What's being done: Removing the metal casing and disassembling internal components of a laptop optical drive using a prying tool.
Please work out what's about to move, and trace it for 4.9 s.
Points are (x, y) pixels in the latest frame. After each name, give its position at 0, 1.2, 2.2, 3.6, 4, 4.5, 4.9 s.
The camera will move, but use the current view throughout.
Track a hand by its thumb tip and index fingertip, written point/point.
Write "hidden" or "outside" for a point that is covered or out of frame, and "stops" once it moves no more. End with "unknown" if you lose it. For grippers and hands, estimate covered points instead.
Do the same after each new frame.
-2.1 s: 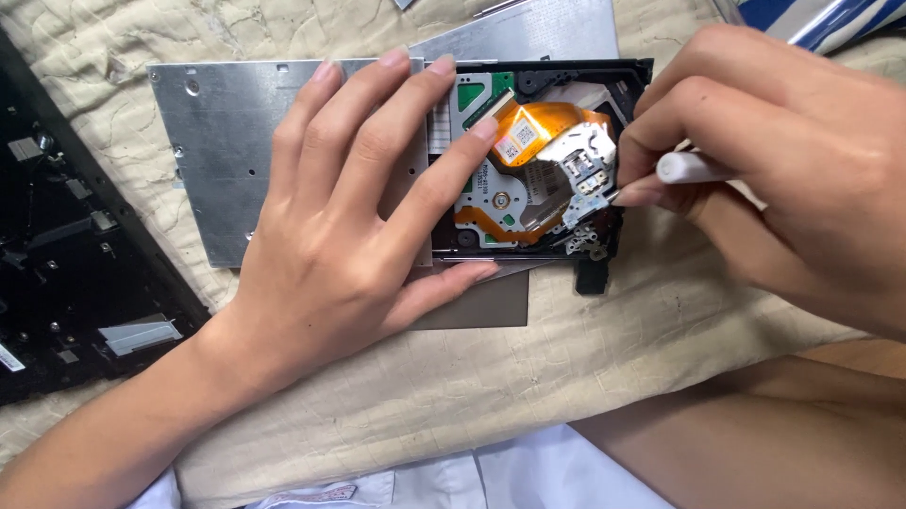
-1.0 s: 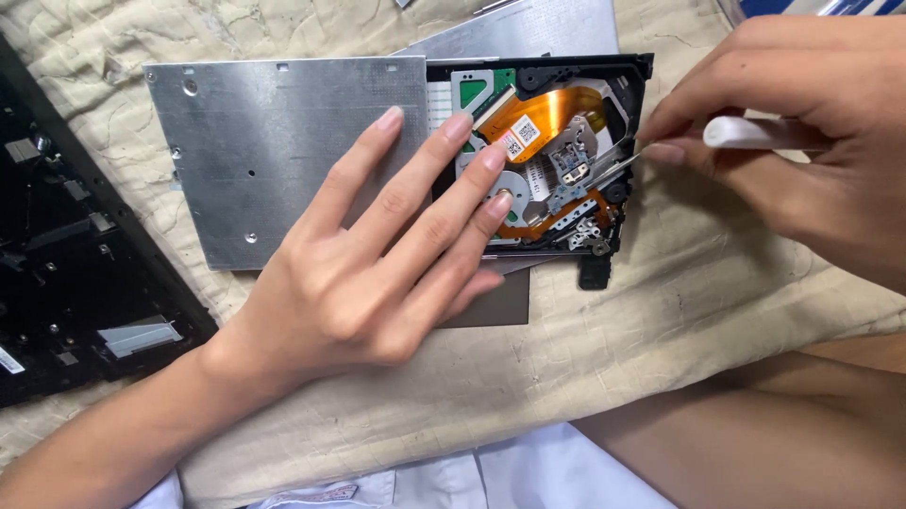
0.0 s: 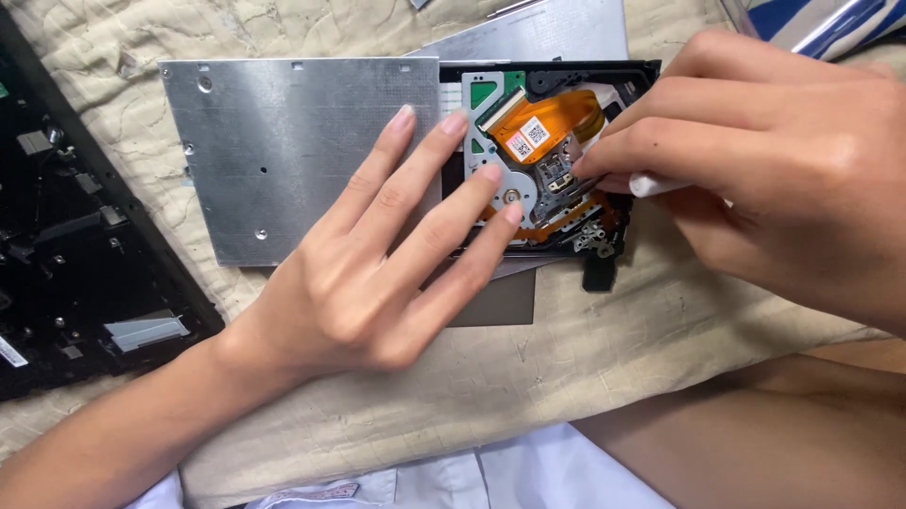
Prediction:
opened laptop optical drive: (413, 163) (395, 175) (410, 172) (417, 172) (410, 170) (427, 166) (426, 160)
white-handled screwdriver: (657, 184) (643, 233) (751, 133) (594, 194) (619, 191) (639, 172) (668, 155)
thin metal guide rod: (580, 191) (565, 210) (605, 172) (575, 198) (577, 198) (574, 199) (573, 187)
laser pickup with orange ribbon cable: (556, 170) (540, 179) (552, 168) (547, 180) (548, 181) (554, 177) (554, 167)
left hand: (493, 232)/(510, 206) (484, 290)/(483, 245) (492, 252)/(535, 229) (494, 247)/(530, 208) (496, 257)/(522, 206) (533, 239)/(541, 201) (552, 177)/(542, 187)
right hand: (681, 185)/(595, 162) (643, 176)/(628, 194) (666, 173)/(671, 141) (630, 171)/(622, 152) (633, 165)/(616, 159) (652, 175)/(612, 167) (656, 182)/(610, 173)

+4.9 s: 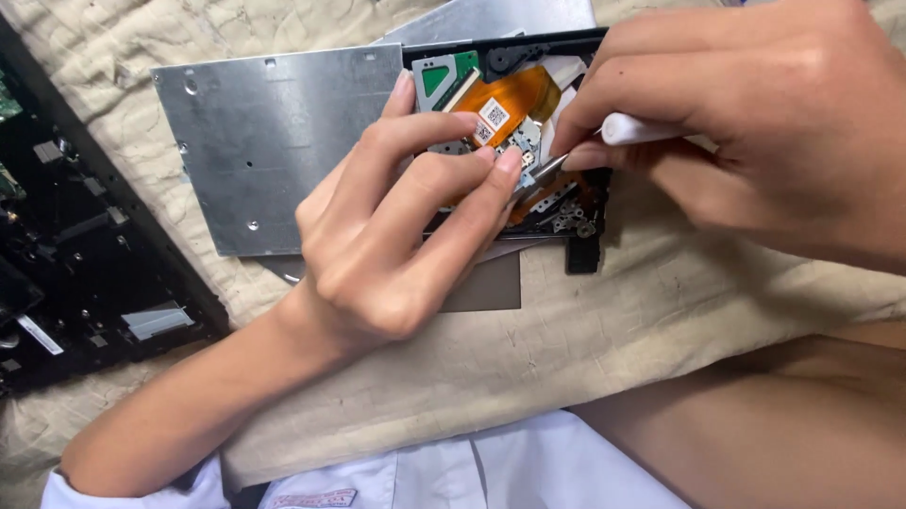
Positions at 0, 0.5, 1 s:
white-handled screwdriver: (640, 129) (627, 138) (622, 141)

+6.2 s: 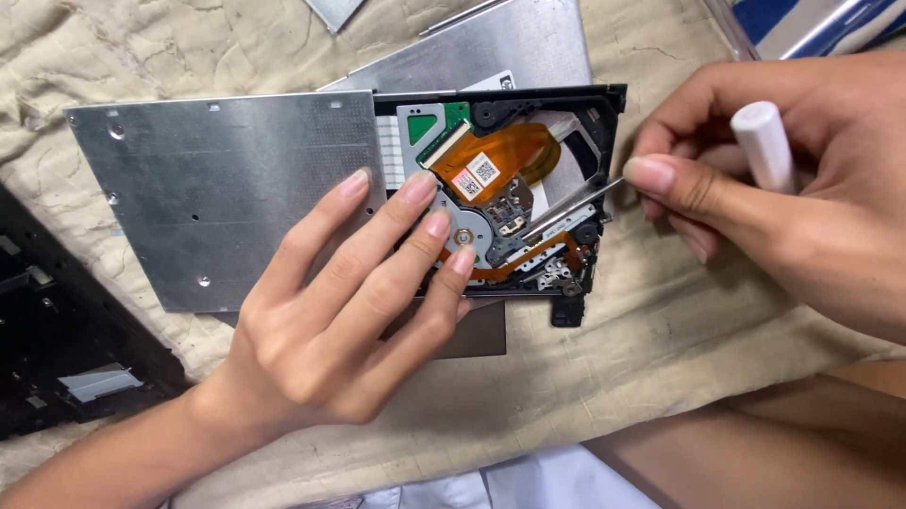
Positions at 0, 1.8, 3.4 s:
opened laptop optical drive: (361, 198) (343, 204) (326, 222)
white-handled screwdriver: (767, 148) (737, 145) (772, 137)
thin metal guide rod: (575, 208) (564, 200) (574, 185)
laser pickup with orange ribbon cable: (507, 211) (507, 211) (516, 174)
left hand: (461, 271)/(467, 260) (462, 284)/(472, 254) (514, 233)/(522, 205)

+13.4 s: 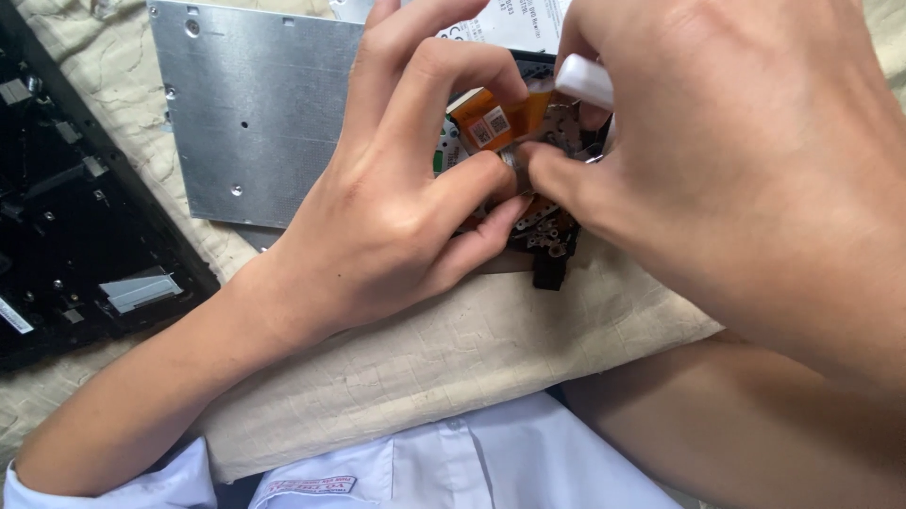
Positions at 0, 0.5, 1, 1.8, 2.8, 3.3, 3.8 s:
opened laptop optical drive: (379, 134) (376, 134) (373, 142) (360, 153) (360, 159) (349, 139) (350, 123)
white-handled screwdriver: hidden hidden (756, 16) (606, 105) (575, 134) (612, 121) (610, 148)
thin metal guide rod: hidden hidden (566, 171) (566, 171) (543, 184) (534, 189) (527, 176)
laser pickup with orange ribbon cable: (558, 130) (557, 134) (551, 128) (542, 140) (536, 141) (531, 128) (527, 122)
left hand: (520, 189)/(477, 188) (518, 192)/(484, 182) (512, 193)/(469, 194) (495, 215)/(466, 207) (492, 215)/(466, 199) (485, 202)/(451, 200) (495, 186)/(456, 178)

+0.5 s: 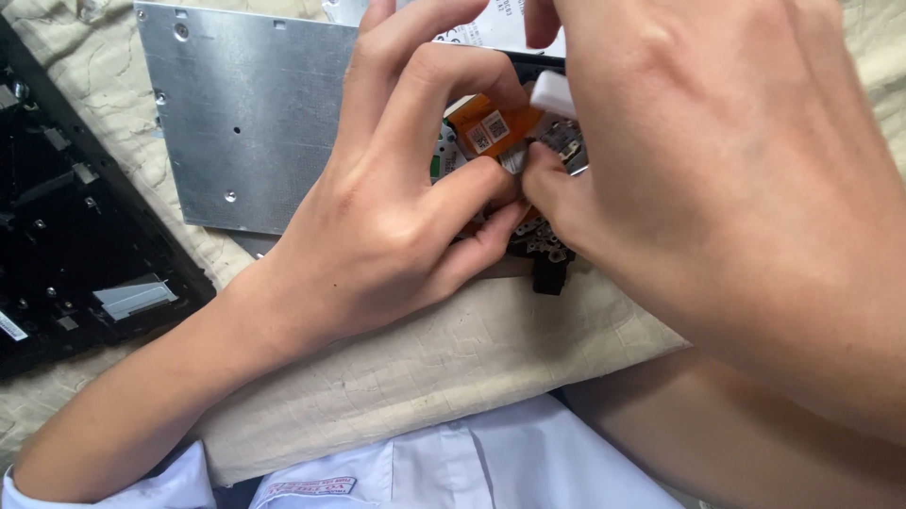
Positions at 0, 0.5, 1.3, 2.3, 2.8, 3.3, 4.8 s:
opened laptop optical drive: (375, 139) (372, 147) (359, 158) (359, 164) (348, 143) (349, 128) (352, 119)
white-handled screwdriver: hidden (767, 23) (611, 111) (578, 140) (616, 127) (615, 155) (685, 148)
thin metal guide rod: hidden (569, 180) (569, 180) (546, 191) (536, 195) (529, 183) (567, 169)
laser pickup with orange ribbon cable: (561, 141) (556, 136) (545, 146) (539, 147) (534, 134) (530, 128) (526, 141)
left hand: (520, 199)/(485, 189) (514, 200)/(470, 201) (496, 223)/(467, 215) (493, 223)/(467, 207) (487, 209)/(452, 207) (496, 194)/(457, 185) (535, 206)/(541, 100)

